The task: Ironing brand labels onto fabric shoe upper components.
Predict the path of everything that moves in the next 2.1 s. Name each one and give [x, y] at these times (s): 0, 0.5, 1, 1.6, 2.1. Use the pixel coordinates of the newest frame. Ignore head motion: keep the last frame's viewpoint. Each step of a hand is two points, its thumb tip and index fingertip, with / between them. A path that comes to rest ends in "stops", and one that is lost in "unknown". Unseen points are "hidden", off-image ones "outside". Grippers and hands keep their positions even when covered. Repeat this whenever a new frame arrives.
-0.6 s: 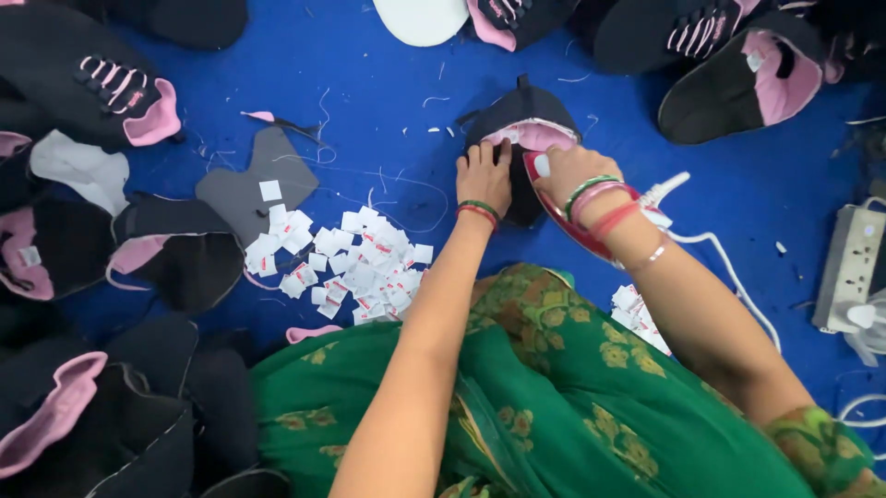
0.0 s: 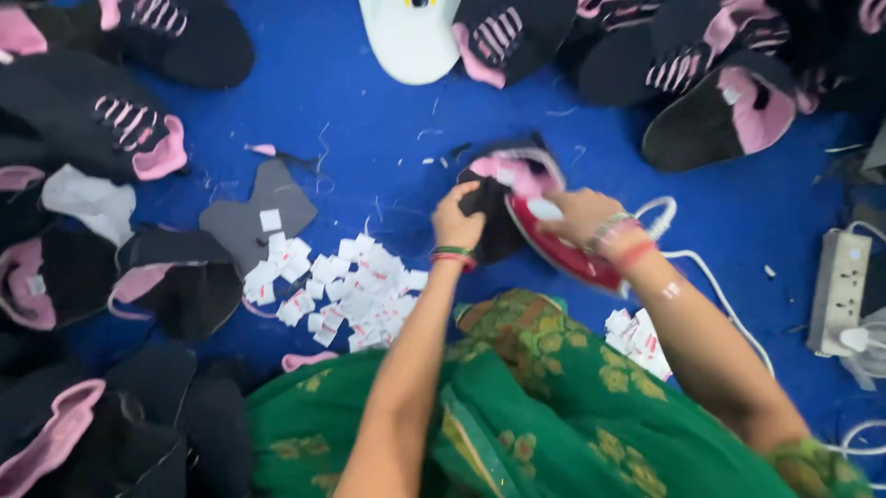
red and white clothes iron: [568, 242] [641, 178] [665, 156] [670, 143] [681, 153]
black shoe upper with pink lining and loop: [177, 282] [177, 282] [177, 282] [193, 220] [463, 164]
left hand: [480, 210]/[477, 185] outside [190, 208]/[137, 224] [187, 168]/[146, 187] [452, 135]/[438, 116]
right hand: [541, 224]/[549, 199] [639, 187]/[672, 167] [668, 183]/[683, 153] [648, 182]/[679, 156] [529, 233]/[533, 196]

